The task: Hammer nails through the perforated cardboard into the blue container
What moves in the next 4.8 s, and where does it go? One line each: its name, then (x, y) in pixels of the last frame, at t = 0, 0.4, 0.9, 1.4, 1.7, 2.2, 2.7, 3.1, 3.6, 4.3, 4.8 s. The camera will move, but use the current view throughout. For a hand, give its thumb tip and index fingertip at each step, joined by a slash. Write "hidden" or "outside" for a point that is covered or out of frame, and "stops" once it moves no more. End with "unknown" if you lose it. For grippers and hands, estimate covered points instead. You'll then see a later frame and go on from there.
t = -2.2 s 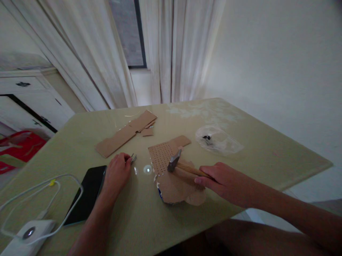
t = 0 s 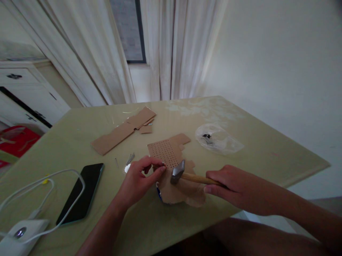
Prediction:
wooden-handled hammer: (193, 178) (193, 178) (188, 161) (189, 157) (187, 162) (188, 159) (190, 158) (188, 160) (184, 165) (189, 170) (190, 171)
left hand: (163, 167)/(164, 167) (163, 168)/(165, 167) (164, 169)/(165, 169) (164, 169)/(165, 169) (164, 169)/(165, 170) (164, 170)/(166, 170) (166, 173)/(167, 169) (167, 175)/(167, 168) (167, 175)/(165, 171) (143, 153)/(143, 152) (118, 159)/(119, 158)
right hand: (202, 186)/(218, 194) (202, 186)/(216, 194) (195, 169)/(211, 180) (196, 169)/(211, 180) (197, 171)/(211, 182) (197, 171)/(212, 181) (197, 171)/(211, 182) (195, 171)/(208, 182) (194, 176)/(205, 185) (199, 179)/(211, 189) (200, 179)/(211, 190)

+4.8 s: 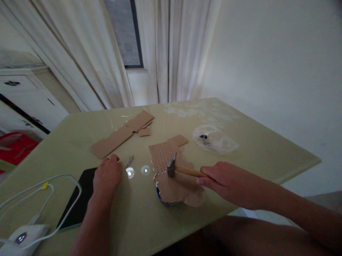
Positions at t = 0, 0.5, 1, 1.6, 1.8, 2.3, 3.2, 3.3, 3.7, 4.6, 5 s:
wooden-handled hammer: (188, 171) (188, 171) (188, 171) (189, 182) (189, 184) (194, 198) (194, 198) (194, 198) (194, 196) (195, 153) (192, 155)
small metal nail: hidden (124, 162) (128, 150) (163, 163) (165, 163) (167, 165) (167, 165) (167, 165) (168, 167) stops
left hand: (118, 161)/(119, 161) (120, 164)/(120, 169) (126, 153)/(127, 150) (164, 163)/(162, 165) (164, 165)/(164, 164) (165, 166)/(167, 166) (166, 167)/(168, 167) (166, 168)/(169, 168) (168, 169)/(170, 169) stops
right hand: (197, 178)/(209, 188) (197, 178)/(209, 189) (197, 179)/(209, 189) (199, 188)/(214, 195) (200, 191)/(214, 197) (207, 203)/(219, 206) (207, 203)/(220, 206) (207, 203)/(220, 206) (207, 201)/(220, 204) (201, 165)/(215, 177) (199, 167)/(213, 178)

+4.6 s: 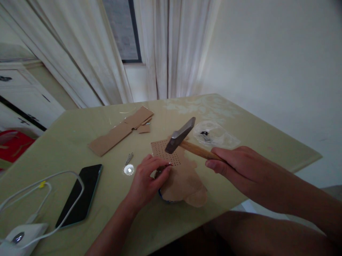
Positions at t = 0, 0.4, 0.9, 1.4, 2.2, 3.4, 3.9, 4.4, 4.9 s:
wooden-handled hammer: (197, 149) (193, 152) (190, 159) (188, 162) (188, 163) (185, 164) (198, 178) (198, 186) (205, 178)
left hand: (169, 167)/(171, 167) (169, 167)/(170, 168) (170, 168)/(171, 170) (170, 168)/(171, 171) (175, 173)/(171, 168) (174, 173)/(171, 163) (151, 156)/(151, 151) (130, 156)/(129, 155) (130, 156)/(129, 157)
right hand: (204, 162)/(218, 174) (201, 164)/(215, 175) (199, 169)/(214, 178) (199, 171)/(212, 179) (200, 172)/(211, 180) (196, 172)/(207, 181) (210, 185)/(223, 192) (212, 192)/(225, 198) (219, 186)/(230, 194)

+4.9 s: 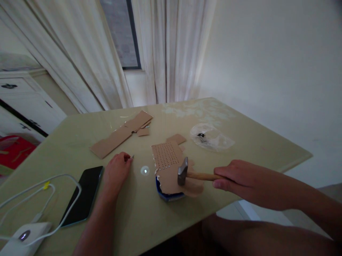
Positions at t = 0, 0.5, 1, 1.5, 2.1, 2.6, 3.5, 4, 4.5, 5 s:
wooden-handled hammer: (200, 176) (200, 177) (200, 178) (201, 178) (201, 178) (200, 178) (201, 180) (201, 179) (201, 179) (201, 186)
left hand: (129, 158)/(128, 159) (130, 158)/(131, 159) (132, 157)/(133, 159) (135, 158)/(136, 159) (139, 158)/(140, 159) (139, 151)/(141, 147) (158, 155)/(156, 166) (157, 154)/(156, 165) (157, 154)/(154, 166) (158, 156)/(152, 167)
right hand: (211, 182)/(223, 190) (211, 183)/(222, 190) (212, 184)/(225, 192) (212, 185)/(225, 192) (212, 185)/(225, 192) (211, 185)/(225, 192) (213, 186)/(226, 193) (213, 187)/(225, 193) (214, 187)/(226, 193) (214, 193)/(226, 198)

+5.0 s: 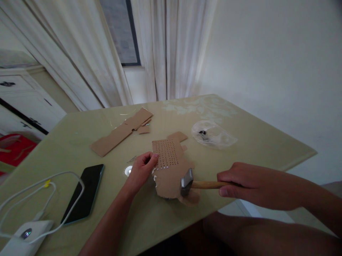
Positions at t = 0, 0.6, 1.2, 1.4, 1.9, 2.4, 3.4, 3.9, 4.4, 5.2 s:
wooden-handled hammer: (204, 185) (192, 185) (194, 186) stops
small metal nail: hidden hidden hidden hidden (152, 146) (172, 153) (169, 160) (170, 159) (171, 161) (171, 162)
left hand: (159, 154)/(153, 165) (159, 154)/(154, 165) (158, 153)/(156, 162) (155, 151)/(155, 159) (148, 154)/(150, 150) (171, 155)/(170, 151) (168, 161)/(169, 160) (169, 160)/(169, 159) (169, 161)/(169, 161) (170, 162)/(171, 161)
right hand: (218, 192)/(229, 197) (205, 190)/(219, 197) (206, 191)/(219, 197) (206, 190)/(219, 197) (206, 191)/(220, 197) (206, 191)/(220, 198) (207, 192)/(221, 199) stops

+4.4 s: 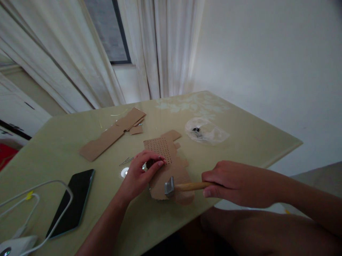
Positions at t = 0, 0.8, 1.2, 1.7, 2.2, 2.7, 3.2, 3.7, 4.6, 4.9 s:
wooden-handled hammer: (189, 186) (189, 186) (189, 187) (189, 187) (189, 187) (189, 187) (189, 186) (187, 155) (186, 147) (185, 148)
right hand: (202, 191)/(215, 196) (201, 192)/(215, 197) (201, 192)/(215, 197) (201, 192)/(215, 197) (200, 193)/(213, 196) (201, 194)/(214, 196) (201, 190)/(215, 195) (197, 162)/(210, 174) (196, 155)/(207, 170) (196, 156)/(207, 169)

